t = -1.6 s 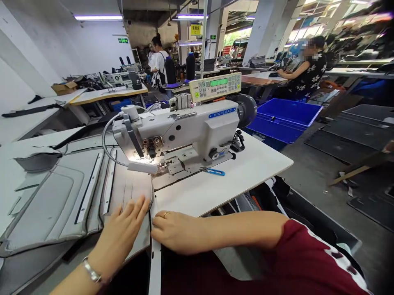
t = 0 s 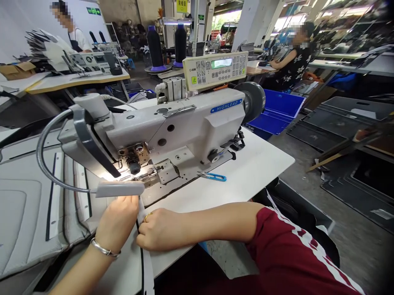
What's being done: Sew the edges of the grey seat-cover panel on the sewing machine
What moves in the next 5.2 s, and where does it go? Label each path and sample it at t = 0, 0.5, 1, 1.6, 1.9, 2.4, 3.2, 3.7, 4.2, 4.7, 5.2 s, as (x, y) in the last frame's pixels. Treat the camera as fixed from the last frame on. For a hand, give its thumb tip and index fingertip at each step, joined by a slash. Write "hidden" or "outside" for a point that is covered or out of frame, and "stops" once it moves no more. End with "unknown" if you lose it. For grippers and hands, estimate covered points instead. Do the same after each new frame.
grey seat-cover panel: (46, 205) (37, 190) (30, 195) (30, 200) (28, 198) (25, 213) (39, 239) (40, 252) (28, 266) (29, 250) (31, 257)
long light-grey edging strip: (147, 262) (146, 261) (154, 278) (146, 269) (145, 266) (144, 260) (148, 263) (149, 264) outside outside (158, 291)
left hand: (128, 203)/(134, 200) (91, 211)/(115, 198) (47, 251)/(95, 226) (100, 210)/(133, 196) (101, 205)/(134, 193) (116, 208)/(135, 199) (135, 201)/(135, 203) (135, 202)/(140, 196) outside/(105, 283) outside/(125, 268) (131, 219)/(139, 206)
right hand: (147, 234)/(153, 241) (141, 236)/(129, 237) (98, 280)/(103, 261) (144, 233)/(148, 239) (146, 231)/(149, 237) (148, 224)/(148, 229) (147, 231)/(149, 234) (143, 227)/(144, 229) (146, 292)/(153, 259) (129, 292)/(133, 287) (151, 262)/(142, 260)

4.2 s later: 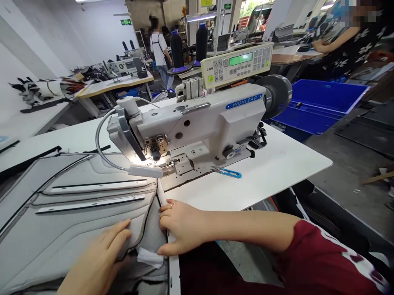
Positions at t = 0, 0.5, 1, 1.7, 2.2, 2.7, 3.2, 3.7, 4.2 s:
grey seat-cover panel: (83, 221) (83, 216) (81, 220) (91, 205) (91, 197) (89, 202) (90, 191) (87, 197) (84, 204)
long light-grey edging strip: (173, 262) (178, 276) (171, 258) (161, 250) (163, 238) (164, 243) (161, 233) (160, 222) (159, 212)
left hand: (126, 254)/(133, 238) (128, 254)/(146, 232) (152, 199)/(158, 190) (152, 193)/(158, 185) (152, 181)/(151, 187) (152, 195)/(158, 188) (154, 182)/(153, 188) unknown
right hand: (161, 254)/(167, 232) (148, 253)/(152, 250) (166, 234)/(159, 231) (161, 230)/(166, 232) (159, 216)/(164, 219) (162, 221)/(166, 223) (161, 210)/(164, 213) unknown

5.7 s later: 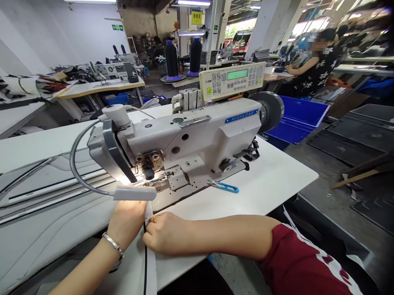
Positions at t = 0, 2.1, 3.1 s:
grey seat-cover panel: (55, 217) (43, 233) (47, 233)
long light-grey edging strip: (151, 266) (158, 288) (160, 292)
left hand: (137, 204)/(142, 205) (122, 216)/(144, 200) (139, 207)/(144, 200)

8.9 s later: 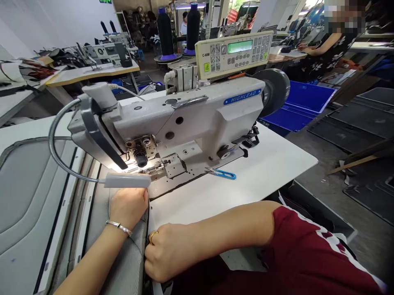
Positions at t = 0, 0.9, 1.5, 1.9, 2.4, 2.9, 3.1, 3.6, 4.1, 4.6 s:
grey seat-cover panel: (68, 221) (68, 230) (69, 226) (65, 237) (56, 287) (65, 252) (65, 246) (74, 219) (71, 209) (72, 213)
long light-grey edging strip: (156, 288) (169, 282) (160, 261) (155, 223) (162, 254) (162, 254) hidden hidden hidden hidden
left hand: (143, 189)/(141, 195) (141, 207)/(146, 199) (142, 189)/(145, 190) (140, 187)/(139, 193) (136, 218)/(141, 201) (145, 216)/(147, 202) (145, 212)/(146, 201) (143, 193)/(144, 191) (140, 187)/(135, 196) (142, 202)/(143, 202)
right hand: (152, 258)/(160, 261) (158, 238)/(163, 243) (156, 240)/(161, 242) (162, 269)/(154, 264) outside (165, 286)/(169, 274) (168, 263)/(165, 256) (163, 241)/(161, 234) (162, 218)/(159, 219) (158, 212)/(154, 213)

